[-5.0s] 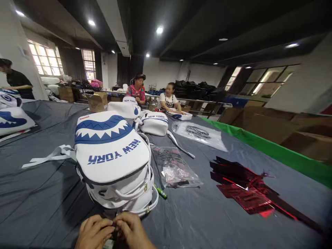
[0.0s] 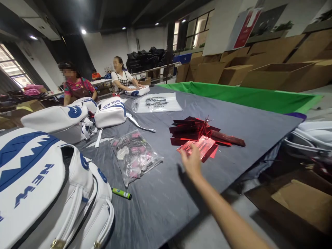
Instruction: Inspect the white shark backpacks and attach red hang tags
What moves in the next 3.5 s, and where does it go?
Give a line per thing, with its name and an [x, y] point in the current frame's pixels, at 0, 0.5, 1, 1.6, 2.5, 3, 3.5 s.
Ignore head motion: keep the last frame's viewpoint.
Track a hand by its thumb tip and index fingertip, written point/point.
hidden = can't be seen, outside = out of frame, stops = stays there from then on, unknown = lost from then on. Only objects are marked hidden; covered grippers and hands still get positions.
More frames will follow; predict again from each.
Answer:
bundle of red hang tags: [200, 136] [188, 145] [174, 155] [176, 159] [182, 153] [162, 169] [162, 169]
single red hang tag: hidden hidden hidden hidden [168, 152] outside hidden
clear plastic bag of tags: [136, 156] [136, 156] [136, 156] [128, 156] stops

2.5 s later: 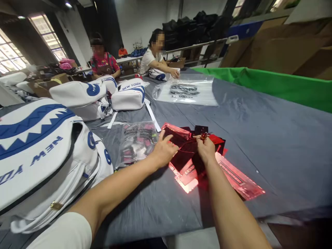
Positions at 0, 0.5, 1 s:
bundle of red hang tags: [200, 158] [169, 170] [169, 170]
single red hang tag: [183, 154] [76, 242] hidden
left hand: [176, 147]/[176, 149] outside/[84, 236] outside

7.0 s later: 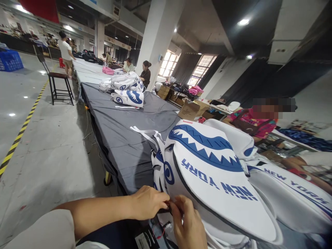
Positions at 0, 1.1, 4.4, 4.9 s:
white shark backpack: [215, 180] [215, 180] [204, 231] [183, 216]
left hand: [165, 205]/[166, 206] [164, 203]/[164, 206] outside/[150, 215] outside

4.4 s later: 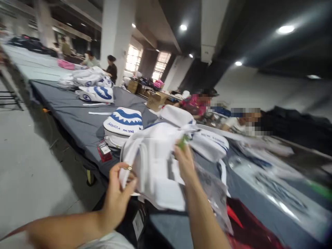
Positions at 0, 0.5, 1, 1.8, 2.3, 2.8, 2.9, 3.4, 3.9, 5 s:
white shark backpack: [156, 165] [152, 171] [157, 184] [152, 186] [151, 181] [155, 181] [158, 180] [155, 172] [156, 167] [156, 164]
green pen-shaped tool: hidden [153, 172] [198, 193] [185, 180] [186, 181] [186, 184] [193, 185] [201, 207] [190, 205] [192, 201]
left hand: [131, 186]/[126, 171] [131, 235]/[142, 203] [145, 187]/[149, 168] [150, 187]/[150, 183] [176, 188]/[170, 176] [176, 180]/[172, 170] [173, 189]/[172, 180] [171, 188]/[170, 186] stops

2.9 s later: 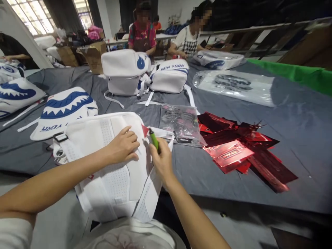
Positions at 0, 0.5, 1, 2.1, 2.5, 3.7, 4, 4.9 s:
white shark backpack: [113, 166] [108, 161] [104, 157] [103, 153] [102, 154] [117, 176] [123, 184] [114, 193]
green pen-shaped tool: [154, 139] [161, 164] [158, 161] [158, 156] [156, 156] [129, 199] [119, 214] [121, 195]
left hand: [139, 158]/[134, 149] [137, 157]/[136, 156] [135, 158]/[135, 160] stops
right hand: [152, 146]/[151, 142] [161, 177]/[157, 153] [143, 159]/[146, 156] [141, 155]/[142, 157] [140, 155]/[142, 157] unknown

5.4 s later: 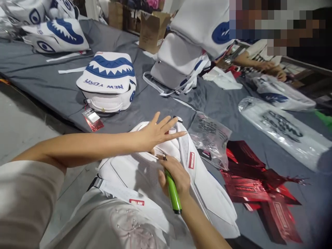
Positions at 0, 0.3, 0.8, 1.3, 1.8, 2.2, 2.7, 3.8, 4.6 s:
white shark backpack: [163, 180] [160, 174] [160, 167] [156, 165] [155, 164] [155, 162] [154, 162] [152, 159] [151, 159]
green pen-shaped tool: [172, 190] [178, 181] [174, 158] [173, 156] [174, 156] [174, 155] [171, 155] [167, 155] [166, 155]
left hand: [154, 151]/[183, 132] [159, 144]/[180, 131] [160, 142]/[178, 127] [160, 141]/[178, 125] [161, 144]/[182, 126] [162, 143]/[180, 125] [164, 145]/[178, 127] [161, 139]/[176, 127] [163, 143]/[176, 127]
right hand: [160, 169]/[158, 161] [163, 174]/[164, 155] [163, 153]/[164, 148] [167, 154]/[164, 151] [168, 156]/[165, 151] [168, 155]/[164, 150] [166, 154]/[161, 150] [161, 152]/[160, 149] [160, 151]/[159, 148]

